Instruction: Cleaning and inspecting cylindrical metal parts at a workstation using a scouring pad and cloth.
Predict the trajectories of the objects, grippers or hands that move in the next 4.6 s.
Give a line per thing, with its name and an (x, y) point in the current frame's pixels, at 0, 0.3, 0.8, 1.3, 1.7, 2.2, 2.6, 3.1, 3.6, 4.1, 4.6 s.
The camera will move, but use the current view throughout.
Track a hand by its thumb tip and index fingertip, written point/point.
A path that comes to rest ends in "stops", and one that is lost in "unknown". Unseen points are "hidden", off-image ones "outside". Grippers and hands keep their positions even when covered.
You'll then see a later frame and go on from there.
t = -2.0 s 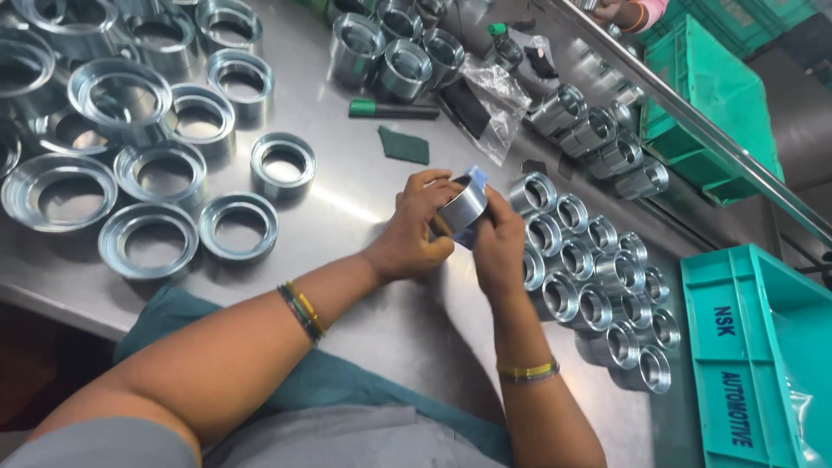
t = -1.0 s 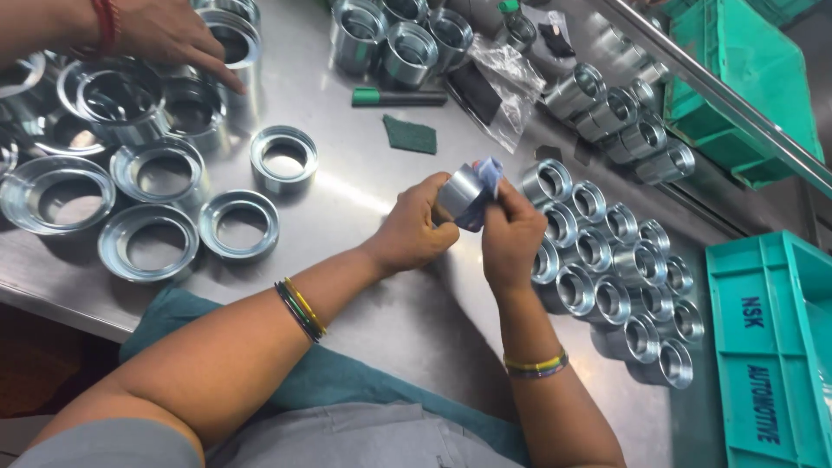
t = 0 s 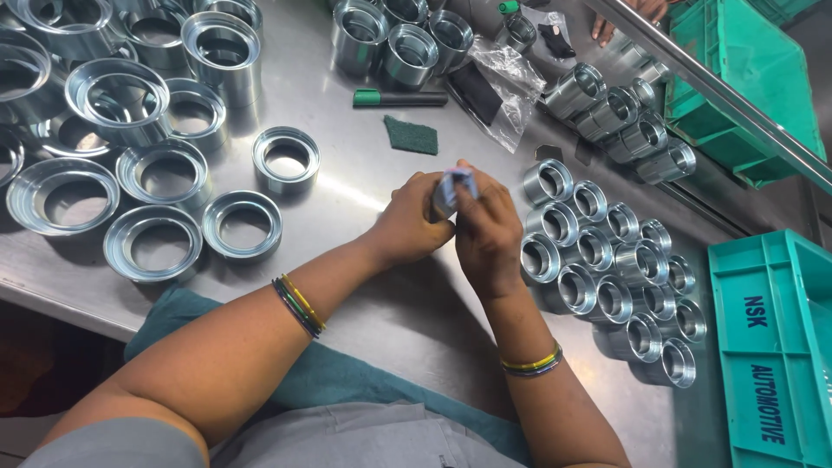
shiny steel ring: (443, 196) (448, 191) (446, 198) (461, 198) (457, 199) (446, 187) (488, 175) (619, 223) stops
shiny steel ring: (286, 160) (286, 160) (286, 160) (286, 160) (286, 160) (286, 160) (286, 160) (385, 180) (425, 170) (452, 202) (459, 201)
blue and red patterned cloth: (460, 186) (465, 165) (458, 180) (459, 243) (475, 173) (468, 238) (509, 202) (588, 194) (498, 189) (444, 256) (475, 172)
left hand: (451, 220)/(459, 179) (445, 228)/(454, 189) (451, 234)/(451, 195) (444, 231)/(459, 198) (447, 228)/(454, 200) (437, 188)/(438, 182) (433, 173)/(422, 148) (433, 208)/(416, 151) (424, 205)/(429, 168) (439, 235)/(456, 193) (443, 234)/(454, 187)
right hand: (463, 197)/(455, 178) (460, 200)/(453, 174) (467, 197)/(468, 171) (460, 209)/(457, 185) (467, 204)/(464, 175) (469, 199)/(461, 190) (490, 199)/(496, 196) (575, 204)/(592, 190) (487, 189)/(483, 178) (448, 213)/(440, 195) (471, 203)/(468, 178)

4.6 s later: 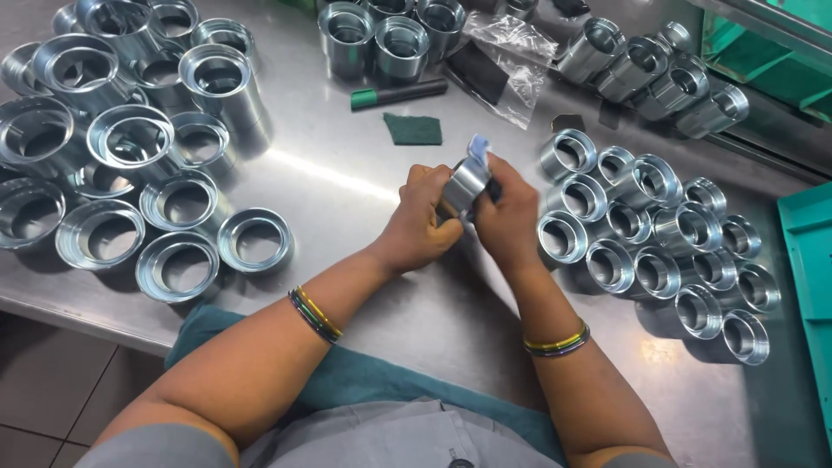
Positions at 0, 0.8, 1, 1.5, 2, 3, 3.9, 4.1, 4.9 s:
shiny steel ring: (464, 186) (460, 182) (449, 167) (441, 196) (584, 137) (609, 171) stops
shiny steel ring: (217, 75) (217, 75) (217, 75) (217, 75) (216, 61) (467, 186) (467, 181) (468, 183) (436, 185)
blue and red patterned cloth: (478, 153) (472, 151) (468, 223) (490, 229) (580, 157) (472, 319) (472, 319) (472, 319) (442, 192)
left hand: (452, 222)/(457, 172) (450, 218)/(457, 175) (457, 204)/(462, 171) (413, 146)/(426, 173) (288, 102)/(231, 57) (464, 218)/(466, 185) (457, 224)/(466, 170) (460, 224)/(469, 170) (447, 205)/(444, 184)
right hand: (479, 186)/(472, 161) (465, 197)/(457, 174) (472, 182)/(463, 170) (480, 175)/(464, 194) (561, 168)/(585, 152) (457, 194)/(462, 166) (485, 179)/(474, 164) (481, 179)/(467, 159) (434, 193)/(435, 184)

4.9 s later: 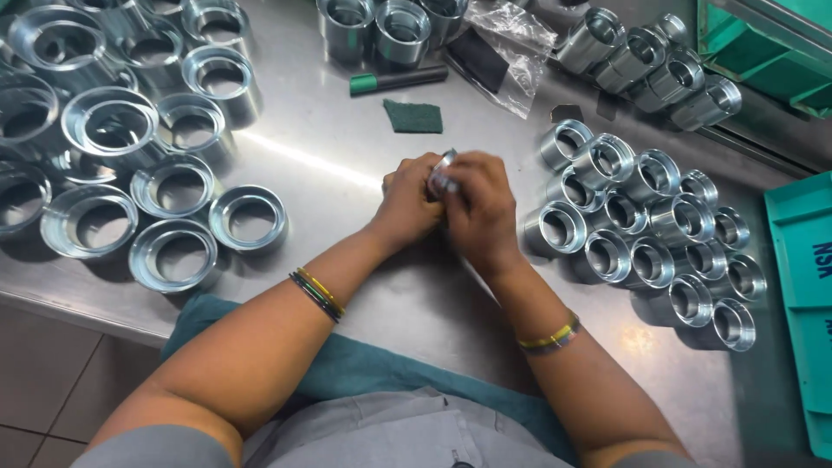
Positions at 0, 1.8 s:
shiny steel ring: (442, 175) (457, 121)
blue and red patterned cloth: (450, 182) (505, 131)
left hand: (451, 197)/(448, 176) (490, 126)/(478, 93)
right hand: (442, 183)/(444, 173) (549, 112)/(530, 95)

